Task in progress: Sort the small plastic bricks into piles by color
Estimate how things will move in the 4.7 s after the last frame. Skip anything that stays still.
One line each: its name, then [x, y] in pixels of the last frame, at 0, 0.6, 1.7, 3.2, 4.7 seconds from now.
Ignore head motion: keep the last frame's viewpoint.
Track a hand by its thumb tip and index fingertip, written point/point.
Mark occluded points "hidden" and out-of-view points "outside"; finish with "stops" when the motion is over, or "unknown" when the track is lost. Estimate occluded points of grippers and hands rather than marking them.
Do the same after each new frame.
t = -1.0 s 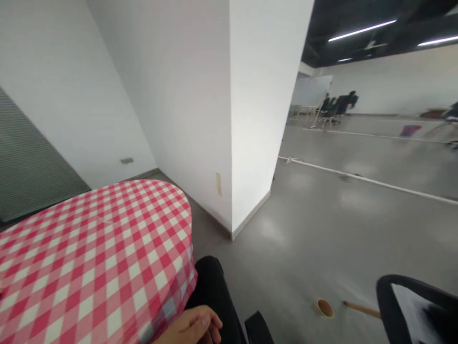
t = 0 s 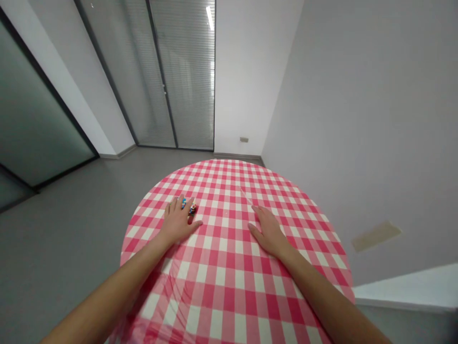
pile of small multicolored bricks: [188, 209] [182, 202] [189, 198] [181, 204] [181, 204]
left hand: [201, 221]/[193, 200] [201, 203]/[190, 193] [198, 197]/[191, 188] [218, 237]/[218, 221] unknown
right hand: [250, 225]/[252, 208] [252, 221]/[254, 207] [253, 222]/[256, 207] [250, 237]/[250, 222] [251, 237]/[250, 222]

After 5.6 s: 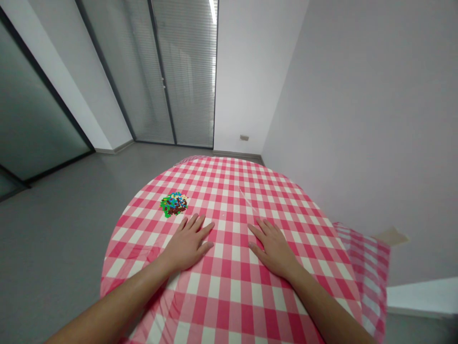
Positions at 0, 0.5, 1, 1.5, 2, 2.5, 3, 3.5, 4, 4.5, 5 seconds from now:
pile of small multicolored bricks: [174, 204] [174, 204] [174, 204] [182, 207] [192, 217] [206, 234] [200, 234] [203, 234] [216, 249] stops

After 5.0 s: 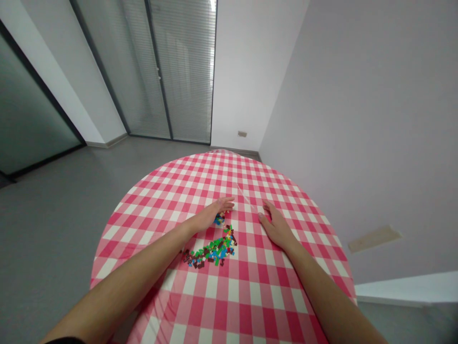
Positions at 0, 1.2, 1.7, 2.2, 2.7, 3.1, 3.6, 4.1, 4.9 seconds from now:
pile of small multicolored bricks: [215, 248] [218, 247] [217, 248] [221, 246] [232, 245] [229, 245] [226, 242] stops
left hand: [221, 197]/[236, 199] [203, 221]/[216, 213] [189, 207]/[207, 200] [213, 268]/[211, 222] [232, 239]/[231, 217] [224, 228]/[232, 225] [213, 227]/[215, 231] [220, 221]/[226, 221] [217, 224]/[222, 227]
right hand: [260, 212]/[263, 199] [237, 221]/[235, 209] [236, 237]/[224, 229] [234, 267]/[234, 221] [241, 225]/[234, 214] [234, 226]/[230, 228] [236, 228]/[232, 231] [237, 226]/[232, 229] [239, 238]/[234, 239]

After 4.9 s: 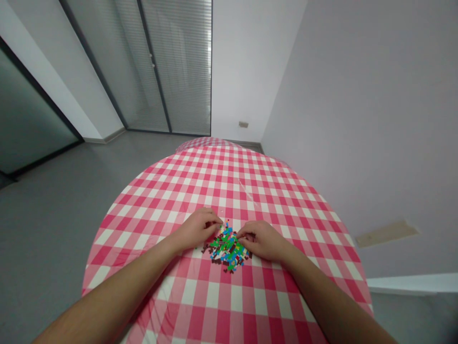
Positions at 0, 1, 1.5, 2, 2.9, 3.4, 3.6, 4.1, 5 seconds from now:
small green brick: hidden hidden hidden hidden [231, 230] [216, 196] stops
left hand: [217, 225]/[224, 228] [216, 225]/[224, 228] [217, 225]/[224, 229] [218, 225]/[224, 228] [229, 229]/[232, 229] [213, 193]/[215, 194] [215, 194]/[217, 195] [213, 192]/[215, 193] [212, 197]/[215, 198]
right hand: [242, 240]/[237, 241] [242, 239]/[236, 239] [241, 243]/[235, 244] [244, 243]/[239, 243] [234, 228]/[238, 227] [244, 217]/[245, 219] [245, 218]/[245, 220] [245, 220]/[244, 221] [244, 238]/[240, 240]

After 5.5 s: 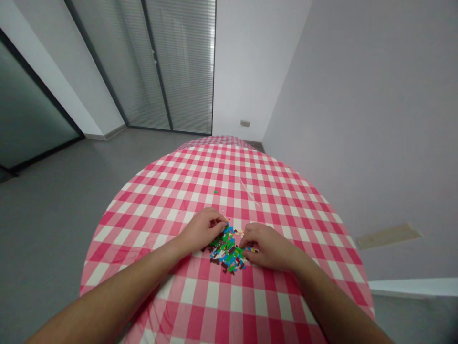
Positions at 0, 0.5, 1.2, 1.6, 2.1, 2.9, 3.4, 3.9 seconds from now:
small green brick: hidden [239, 226] hidden hidden [212, 190] stops
left hand: [225, 224]/[228, 229] [227, 223]/[231, 226] [239, 220]/[239, 223] [222, 197]/[223, 200] [210, 189]/[212, 190] [213, 191]/[214, 192] [210, 191]/[213, 192] [214, 195]/[215, 192]
right hand: [249, 252]/[240, 253] [242, 229]/[240, 229] [251, 217]/[244, 214] stops

